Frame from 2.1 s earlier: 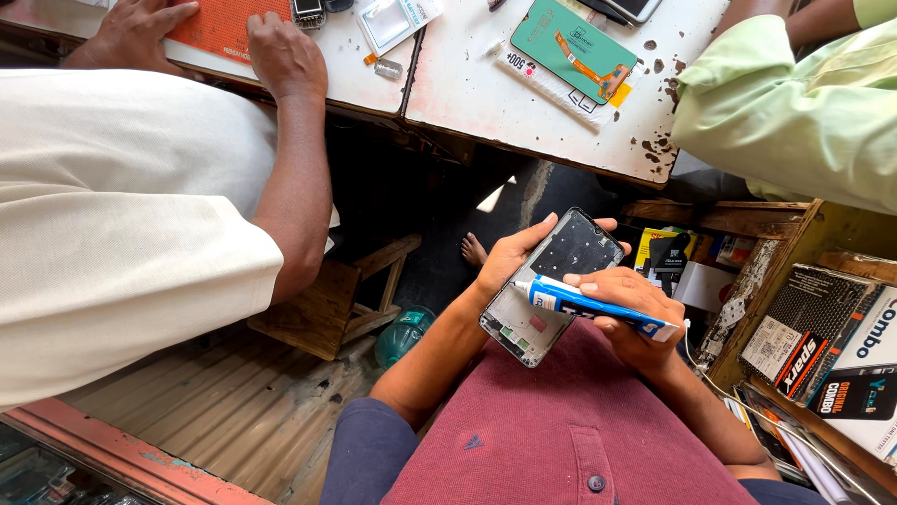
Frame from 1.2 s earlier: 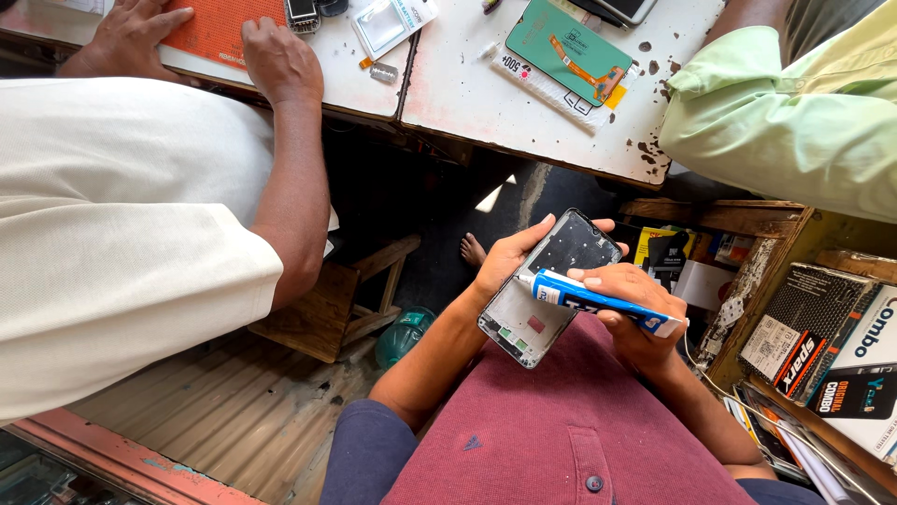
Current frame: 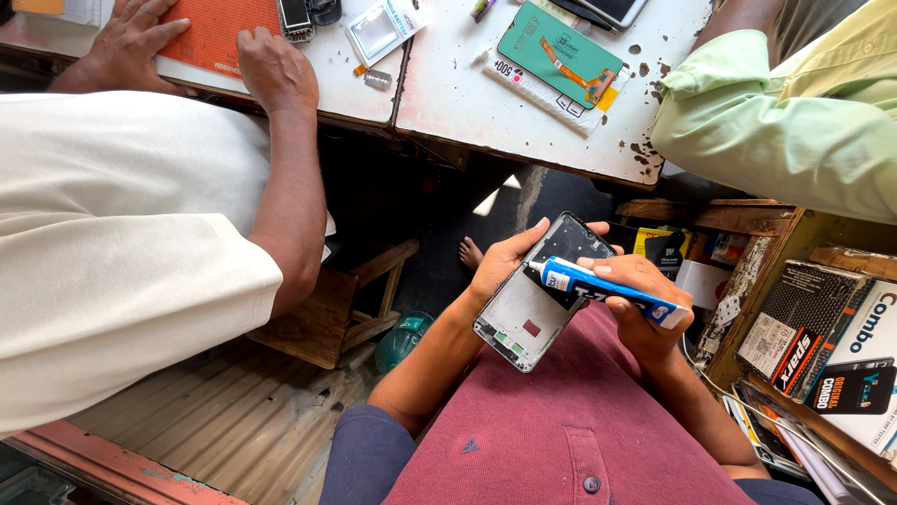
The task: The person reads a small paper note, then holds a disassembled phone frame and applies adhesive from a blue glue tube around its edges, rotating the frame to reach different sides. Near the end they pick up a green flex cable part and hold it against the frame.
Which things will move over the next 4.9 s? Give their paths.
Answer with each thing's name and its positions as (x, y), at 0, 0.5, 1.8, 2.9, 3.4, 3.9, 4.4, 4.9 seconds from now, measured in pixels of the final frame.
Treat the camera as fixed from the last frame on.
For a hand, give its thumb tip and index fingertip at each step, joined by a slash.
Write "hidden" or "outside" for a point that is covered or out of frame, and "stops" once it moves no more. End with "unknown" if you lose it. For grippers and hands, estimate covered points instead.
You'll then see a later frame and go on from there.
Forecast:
blue T-7000 glue tube: (608, 292) (614, 288) (621, 281) (628, 275) (630, 271) (633, 268) stops
left hand: (544, 218)/(604, 226) (543, 217)/(606, 226) (539, 221)/(601, 232) (536, 224)/(597, 232) (535, 227)/(593, 235) (532, 229)/(576, 251) (533, 229)/(583, 250) (533, 230)/(582, 255)
right hand: (606, 302)/(599, 267) (611, 295)/(605, 264) (617, 285)/(613, 257) (624, 277)/(620, 252) (629, 271)/(625, 250) (631, 268)/(628, 245) (635, 263)/(631, 240) (635, 261)/(633, 239)

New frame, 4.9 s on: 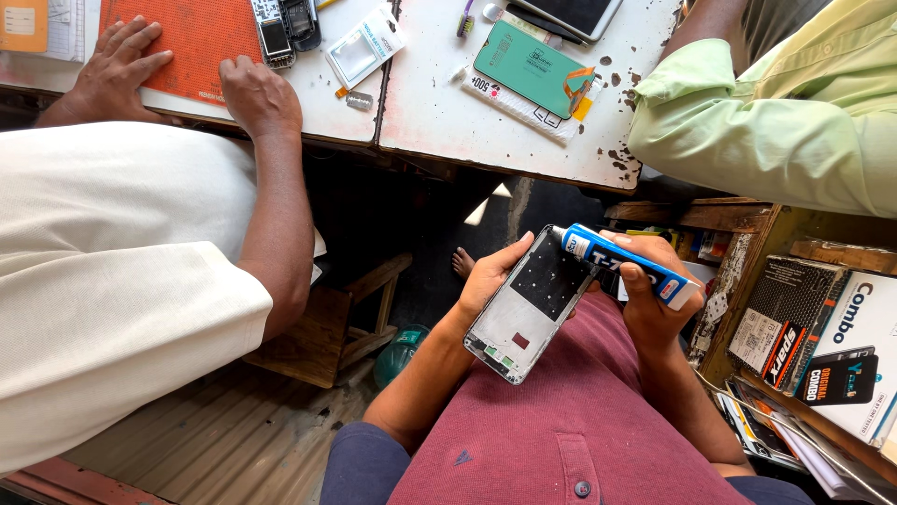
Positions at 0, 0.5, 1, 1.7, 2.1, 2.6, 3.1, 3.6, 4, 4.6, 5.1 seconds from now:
disassembled phone frame: (533, 304) (527, 305) (489, 255) (443, 239) (451, 249) (453, 248) (456, 248) stops
blue T-7000 glue tube: (626, 264) (683, 231) (655, 239) (587, 360) (582, 360) (589, 357) (594, 352) (595, 351) stops
left hand: (526, 233)/(574, 256) (522, 228)/(584, 232) (455, 188)/(524, 173) (366, 246)/(409, 150) (382, 285)/(414, 169) (389, 284)/(420, 169) (390, 283)/(423, 171) (394, 284)/(428, 174) stops
right hand: (625, 262)/(623, 240) (706, 230)/(691, 214) (668, 235)/(650, 216) (585, 365)/(570, 330) (576, 367)/(564, 335) (582, 363)/(570, 331) (587, 360)/(575, 324) (591, 356)/(578, 323) stops

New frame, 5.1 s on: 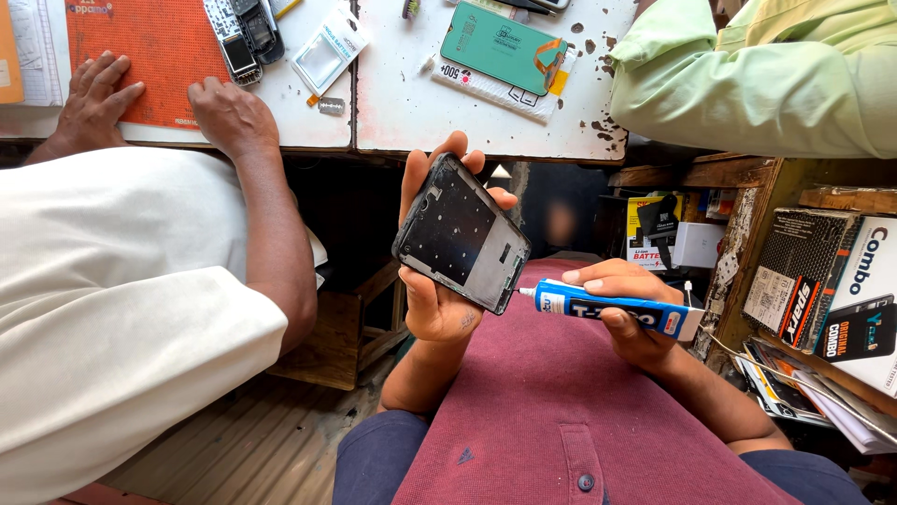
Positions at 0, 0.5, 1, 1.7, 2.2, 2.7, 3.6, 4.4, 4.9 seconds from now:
blue T-7000 glue tube: (615, 309) (617, 306) (618, 301) (625, 291) (621, 296) (622, 294) (628, 287) (633, 278) (634, 275)
right hand: (608, 314)/(594, 285) (612, 309)/(598, 281) (614, 305)/(600, 279) (621, 291)/(609, 268) (618, 300)/(604, 274) (619, 297)/(604, 272) (625, 286)/(615, 262) (628, 277)/(620, 255) (630, 274)/(620, 250)

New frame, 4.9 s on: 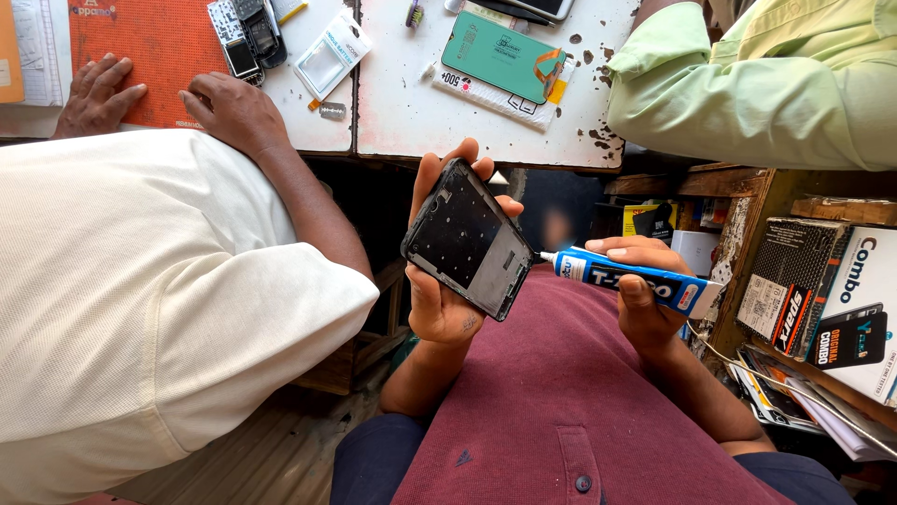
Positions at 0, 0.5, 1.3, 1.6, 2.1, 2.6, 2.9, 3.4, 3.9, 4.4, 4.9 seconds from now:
disassembled phone frame: (467, 241) (467, 240) (468, 245) (491, 290) (510, 300) (513, 299) (512, 299) (512, 299) (513, 297) (518, 285) (515, 281)
blue T-7000 glue tube: (632, 281) (628, 287) (666, 201) (646, 214) (593, 256) stops
left hand: (411, 274)/(436, 166) (409, 274)/(434, 164) (399, 207)/(439, 152) (437, 250)/(475, 191) (465, 271)/(493, 206) (471, 272)/(496, 207) (471, 273)/(496, 207) (471, 275)/(495, 207) (483, 278)/(492, 207) (500, 291)/(493, 205) (495, 287)/(489, 204)
right hand: (628, 279)/(618, 256) (624, 288)/(615, 265) (686, 197)/(670, 175) (655, 212)/(648, 183) (588, 263)/(581, 228) (588, 262)/(580, 229) (590, 260)/(582, 228) (593, 254)/(587, 223) (593, 255)/(588, 225) stops

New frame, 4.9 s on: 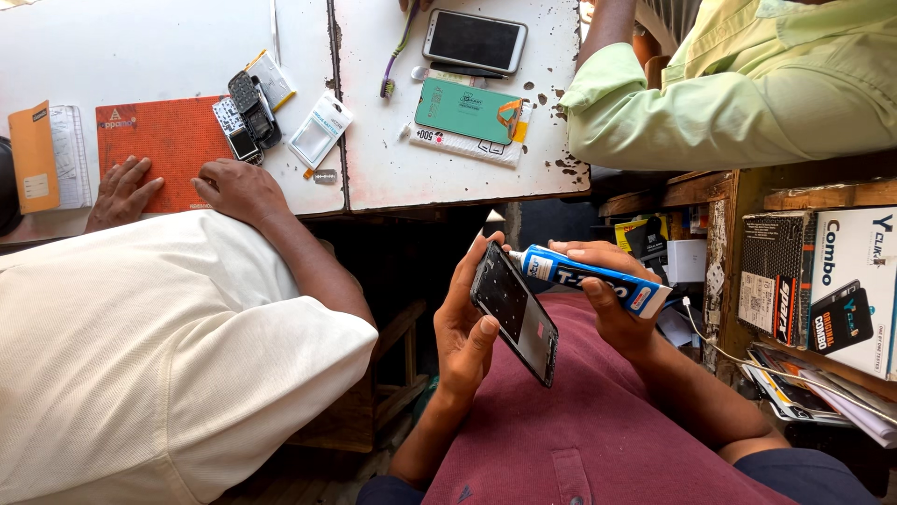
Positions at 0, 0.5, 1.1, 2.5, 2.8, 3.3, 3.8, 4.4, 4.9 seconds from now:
disassembled phone frame: (514, 314) (512, 312) (504, 281) (554, 292) (548, 278) (556, 277) stops
blue T-7000 glue tube: (591, 281) (596, 284) (624, 228) (579, 191) (690, 199) (600, 316) (602, 320) (599, 315) (604, 308)
left hand: (494, 322)/(480, 243) (494, 319)/(477, 238) (461, 300)/(428, 232) (508, 269)/(577, 273) (492, 255)/(568, 257) (472, 256)/(566, 279) (477, 259)/(568, 280) stops
right hand: (587, 282)/(576, 256) (593, 284)/(582, 258) (646, 224)/(621, 206) (614, 180)/(557, 188) (704, 195)/(679, 174) (589, 330)/(582, 294) (587, 334)/(579, 299) (584, 328)/(576, 293) (589, 316)/(584, 285)

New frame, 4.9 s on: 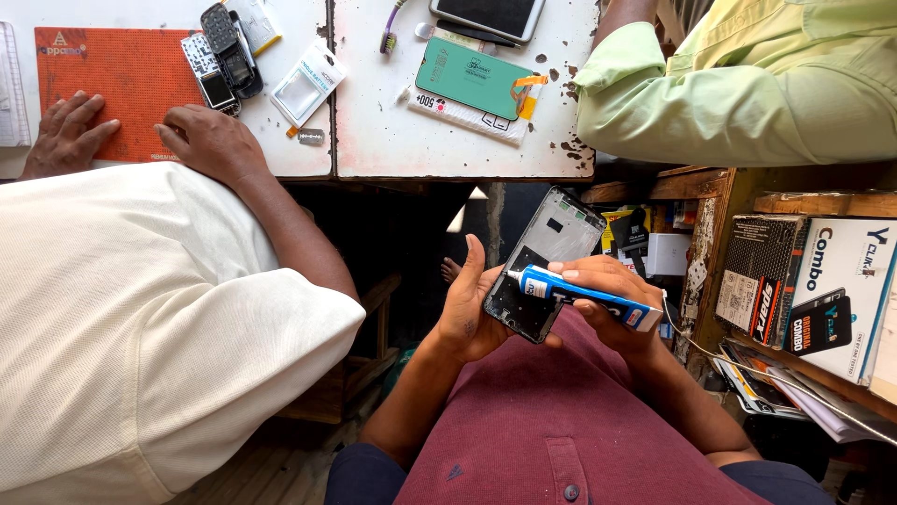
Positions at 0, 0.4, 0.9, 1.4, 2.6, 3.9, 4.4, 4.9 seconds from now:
blue T-7000 glue tube: (587, 296) (591, 293) (596, 288) (598, 283) (608, 275) (615, 269) (618, 266) (622, 262)
right hand: (572, 304)/(570, 273) (577, 296)/(573, 270) (583, 288)/(579, 264) (587, 284)/(584, 261) (598, 274)/(596, 251) (605, 267)/(602, 244) (610, 265)/(608, 241) (614, 260)/(613, 236)

